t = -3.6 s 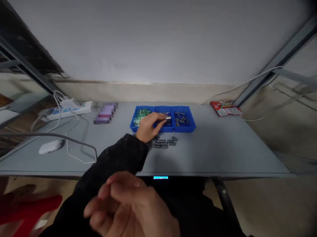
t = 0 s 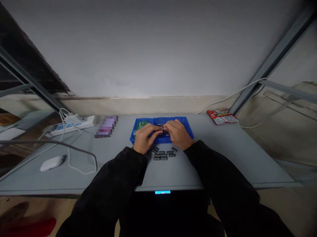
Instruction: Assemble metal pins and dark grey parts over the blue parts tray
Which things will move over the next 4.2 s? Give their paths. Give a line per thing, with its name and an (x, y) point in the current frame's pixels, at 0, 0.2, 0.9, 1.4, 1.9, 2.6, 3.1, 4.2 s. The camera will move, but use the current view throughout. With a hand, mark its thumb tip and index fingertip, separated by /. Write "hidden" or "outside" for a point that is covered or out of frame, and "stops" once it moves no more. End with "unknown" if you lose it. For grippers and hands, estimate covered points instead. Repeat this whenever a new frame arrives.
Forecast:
small dark grey part: (163, 130) (162, 129) (163, 129) (163, 130) (180, 122) hidden hidden hidden
small dark grey part: hidden hidden hidden hidden (151, 151) (151, 151) (150, 152) (162, 124)
left hand: (162, 132)/(162, 130) (160, 129)/(160, 129) (161, 131)/(162, 130) (162, 132)/(162, 130) (154, 134)/(153, 134) (156, 140)/(154, 138) (152, 134)/(153, 132) (158, 127)/(158, 127)
right hand: (165, 127)/(164, 131) (163, 130)/(160, 127) (164, 128)/(161, 129) (165, 128)/(162, 130) (183, 120)/(181, 121) (158, 141)/(164, 143) (150, 156)/(152, 153) (160, 128)/(160, 123)

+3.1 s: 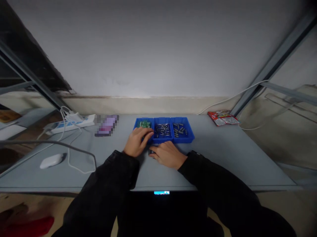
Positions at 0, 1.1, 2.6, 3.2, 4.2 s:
small dark grey part: (150, 152) (162, 124) (163, 129) (165, 132) (161, 130)
left hand: (153, 134)/(154, 132) (158, 127)/(159, 127) (161, 132)/(162, 129) (163, 135)/(165, 131) (162, 132)/(163, 130)
right hand: (150, 156)/(153, 153) (161, 128)/(161, 123) (165, 132)/(163, 129) (167, 131)/(165, 135) (165, 132)/(161, 129)

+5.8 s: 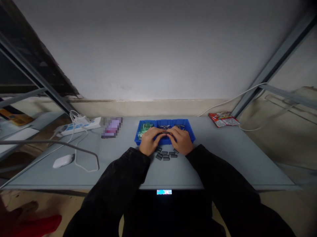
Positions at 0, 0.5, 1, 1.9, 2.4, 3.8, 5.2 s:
small dark grey part: (166, 132) (167, 133) (167, 133) (167, 132) (166, 133) (182, 126) hidden
left hand: (165, 135)/(167, 133) (165, 135)/(167, 133) (166, 136)/(168, 133) (166, 135)/(166, 133) (165, 136)/(166, 133) (159, 150)/(162, 147) (158, 151)/(158, 150)
right hand: (169, 134)/(166, 133) (169, 134)/(166, 133) (169, 134)/(166, 132) (170, 133)/(167, 132) (168, 133)/(166, 133) (184, 125)/(183, 126) (182, 126)/(180, 127)

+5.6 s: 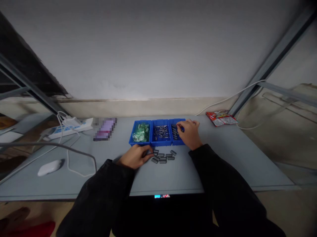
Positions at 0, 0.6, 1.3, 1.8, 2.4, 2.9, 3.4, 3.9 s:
small dark grey part: (150, 153) (154, 152) (160, 138) (165, 136) (163, 128) (163, 130) (162, 133) (178, 122)
left hand: (153, 155)/(153, 154) (154, 153)/(153, 151) (157, 141)/(158, 138) (163, 136)/(165, 133) (161, 131)/(162, 127) (161, 133)/(163, 130) (161, 136)/(162, 133) (161, 136)/(161, 136)
right hand: (179, 126)/(176, 127) (179, 126)/(176, 128) (165, 137)/(163, 135) (166, 134)/(166, 137) (167, 128)/(164, 128) (164, 131)/(164, 131) (163, 134)/(164, 135) (181, 123)/(180, 123)

